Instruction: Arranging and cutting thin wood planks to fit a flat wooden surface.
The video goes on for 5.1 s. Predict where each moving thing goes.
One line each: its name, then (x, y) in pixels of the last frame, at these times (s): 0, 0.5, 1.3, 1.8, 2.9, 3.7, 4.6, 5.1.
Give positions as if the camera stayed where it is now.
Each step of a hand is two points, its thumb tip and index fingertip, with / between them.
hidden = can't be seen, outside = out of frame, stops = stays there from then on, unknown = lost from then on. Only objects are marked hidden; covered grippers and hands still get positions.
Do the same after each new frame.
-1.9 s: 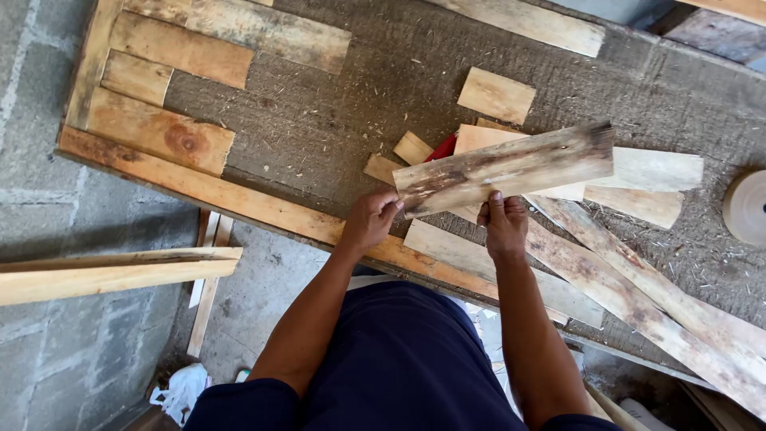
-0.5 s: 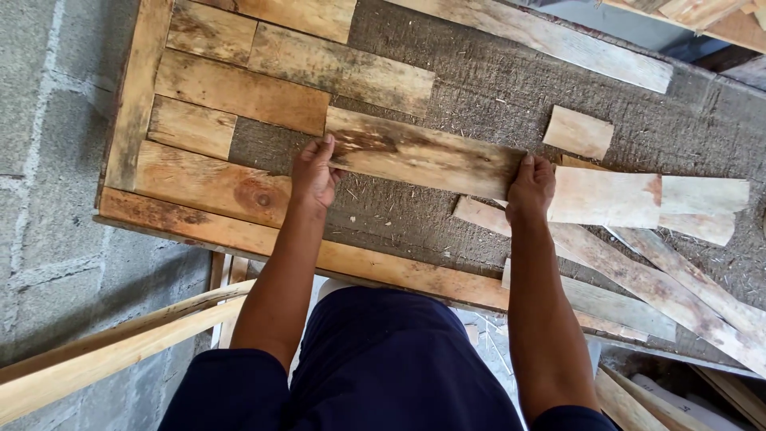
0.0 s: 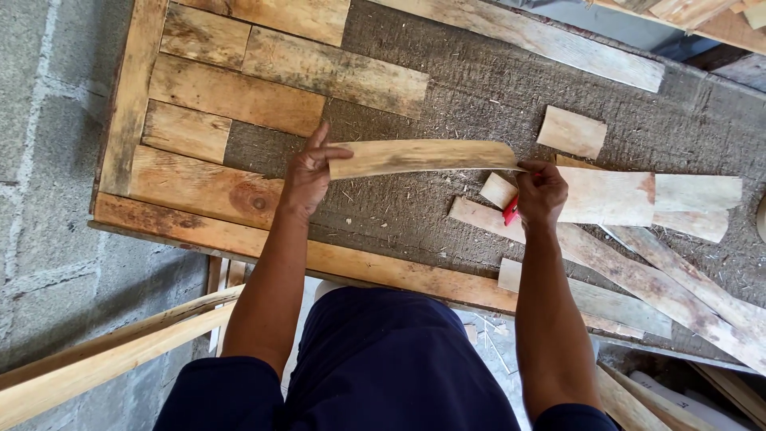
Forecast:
thin wood plank with dark gray streaks: (424, 157) (431, 166) (435, 171) (443, 165) (452, 163) (454, 158) (425, 159) (424, 155)
left hand: (345, 160)/(346, 152) (365, 190)/(358, 181) (372, 189)/(381, 190) (393, 188)/(408, 194) (390, 172)/(398, 172) (390, 170)/(400, 174) (358, 166)/(364, 164) (358, 155)/(364, 160)
right hand: (519, 172)/(523, 164) (534, 156)/(529, 145) (461, 122)/(488, 107) (458, 123)/(482, 105) (434, 121)/(463, 108) (432, 123)/(455, 109) (476, 115)/(499, 96) (486, 113)/(501, 99)

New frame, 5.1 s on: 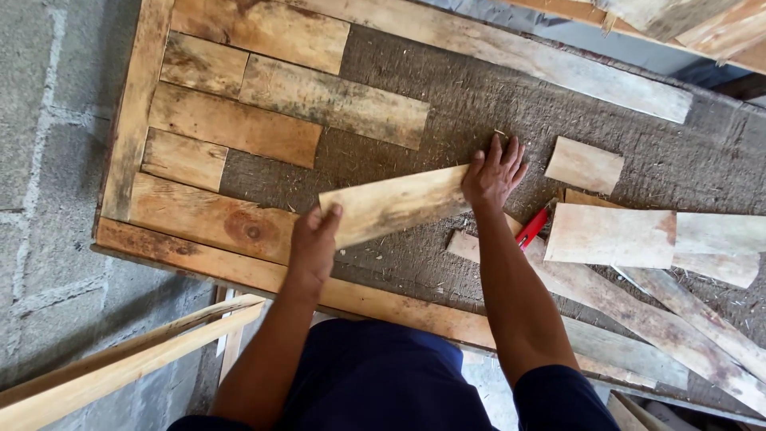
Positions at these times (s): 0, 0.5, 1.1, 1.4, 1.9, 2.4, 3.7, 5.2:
thin wood plank with dark gray streaks: (410, 200) (397, 158) (432, 160) (435, 160) (435, 154) (459, 98) (439, 68) (418, 181)
left hand: (337, 207)/(345, 209) (309, 155)/(310, 153) (329, 139)/(321, 129) (339, 136)/(335, 128) (341, 120)/(342, 122) (336, 86)/(336, 66) (339, 91)/(350, 64) (310, 186)/(313, 166)
right hand: (481, 152)/(498, 135) (500, 181)/(498, 164) (517, 190)/(520, 182) (518, 192)/(520, 183) (514, 189)/(519, 178) (530, 148)/(546, 138) (509, 105)/(526, 98) (496, 211)/(499, 211)

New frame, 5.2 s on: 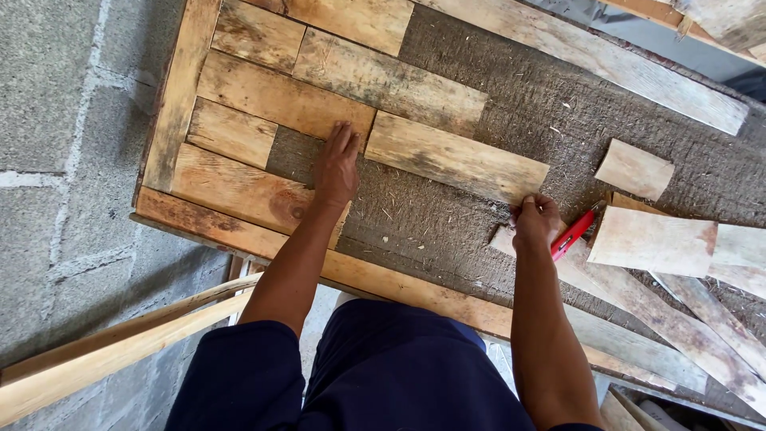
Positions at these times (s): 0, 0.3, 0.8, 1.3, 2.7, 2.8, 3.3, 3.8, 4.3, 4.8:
thin wood plank with dark gray streaks: (456, 159) (453, 158) (452, 158) (448, 157) (447, 156) (447, 156) (447, 156) (447, 156) (440, 158) (438, 157)
left hand: (349, 153)/(355, 133) (367, 152)/(355, 134) (372, 158)/(357, 132) (368, 157)/(364, 134) (339, 144)/(345, 110) (336, 141)/(345, 110) (358, 135)/(344, 105) (324, 128)/(297, 106) (317, 132)/(296, 111) (313, 131)/(293, 112)
right hand: (528, 197)/(530, 197) (525, 195)/(527, 195) (525, 195)/(526, 196) (518, 195)/(524, 195) (553, 226)/(564, 221) (551, 229)/(562, 223) (537, 239)/(549, 232) (495, 222)/(509, 212) (369, 153)/(370, 111) (360, 144)/(360, 92)

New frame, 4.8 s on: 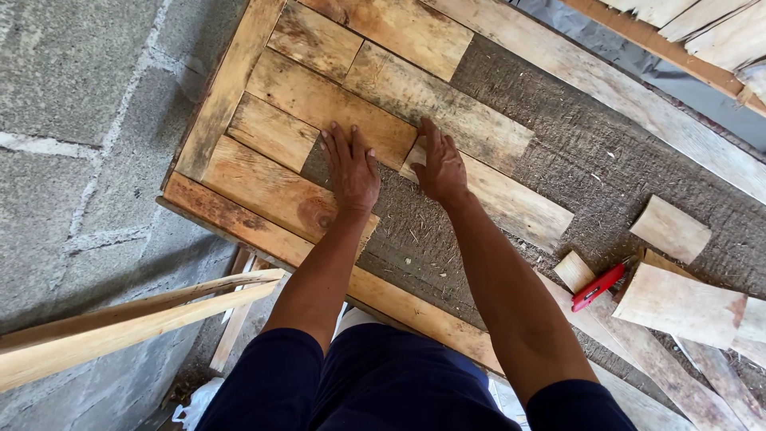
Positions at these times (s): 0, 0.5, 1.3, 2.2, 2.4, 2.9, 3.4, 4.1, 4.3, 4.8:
wide pale plank with a reddish-brown stain on one end: (680, 305) (680, 305) (680, 305) (680, 305) (680, 305) (700, 331) (700, 329) (704, 333) (702, 331) (691, 323)
red utility knife: (598, 287) (598, 287) (598, 287) (598, 287) (609, 288) (628, 301) (625, 300) (633, 313) stops
left hand: (371, 147)/(353, 125) (368, 146)/(349, 123) (368, 143)/(352, 119) (384, 136)/(353, 112) (435, 168)/(413, 137) (528, 295)/(523, 280) (534, 306)/(524, 286) (540, 326)/(534, 299) stops
right hand: (414, 167)/(427, 118) (410, 166)/(420, 111) (414, 164)/(427, 112) (574, 297)/(609, 283) (571, 302)/(606, 284) (598, 326)/(603, 318) (604, 322)/(605, 321) (615, 330)/(626, 324) (643, 324)/(691, 355) (653, 324)/(651, 323)

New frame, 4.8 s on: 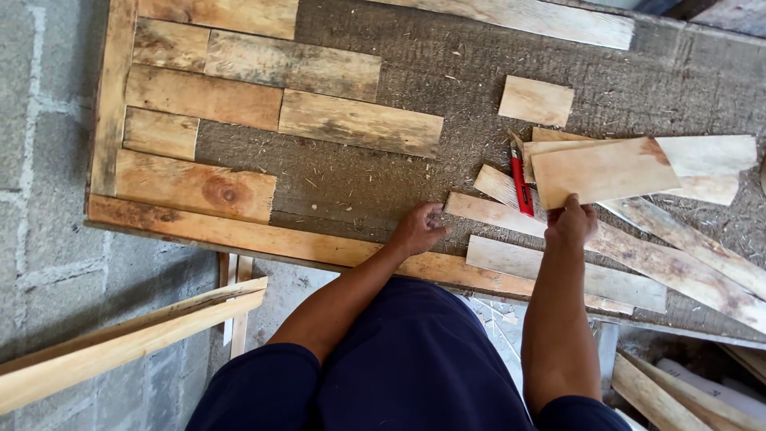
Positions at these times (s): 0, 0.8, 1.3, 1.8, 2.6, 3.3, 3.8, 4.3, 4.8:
wide pale plank with a reddish-brown stain on one end: (604, 172) (432, 157) (407, 149) (422, 171) (432, 184) (387, 201) (355, 199) (351, 194) (372, 178)
left hand: (451, 231)/(440, 205) (409, 163)/(408, 166) (379, 164)/(379, 162) (347, 145)/(343, 132) (341, 164)/(339, 165) (260, 218)/(259, 210) (261, 237)/(249, 221) (261, 236)/(251, 217) (223, 219)/(191, 204)
right hand: (574, 190)/(579, 193) (480, 184)/(477, 172) (468, 188)/(467, 180) (492, 178)/(491, 165) (499, 180)/(496, 170) (452, 214)/(451, 208) (409, 213)/(412, 206) (404, 207)/(407, 201) (424, 204)/(429, 198)

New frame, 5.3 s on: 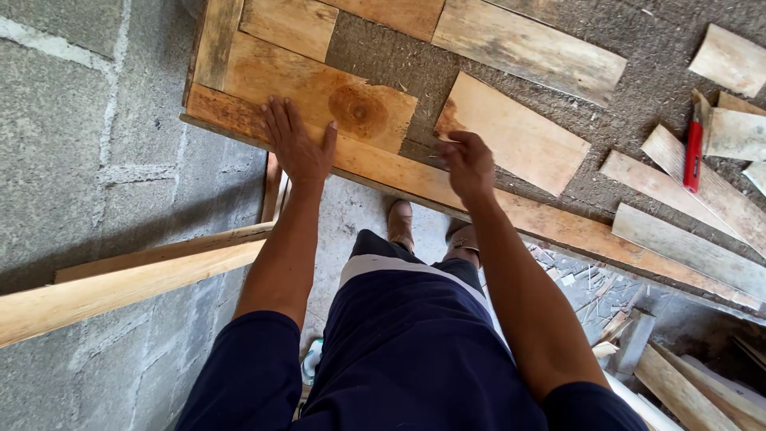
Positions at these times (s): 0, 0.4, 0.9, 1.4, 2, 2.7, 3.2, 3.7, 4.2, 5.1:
wide pale plank with a reddish-brown stain on one end: (512, 134) (512, 134) (512, 134) (512, 134) (512, 134) (516, 127) (540, 99) (520, 158) (489, 152) (486, 149)
left hand: (335, 122)/(285, 98) (331, 121)/(283, 98) (332, 120)/(283, 98) (331, 119)/(283, 95) (334, 119)/(285, 95) (334, 117)/(288, 93) (331, 115)/(284, 93) (377, 146)/(374, 126) (400, 160)/(397, 148) (399, 164)/(400, 146)
right hand: (451, 148)/(449, 136) (420, 136)/(418, 125) (420, 140)/(418, 127) (418, 138)/(418, 124) (481, 134)/(496, 103) (488, 150)/(509, 85) (559, 96)/(559, 101) (528, 188)/(531, 180) (497, 182)/(497, 178) (494, 180)/(494, 177)

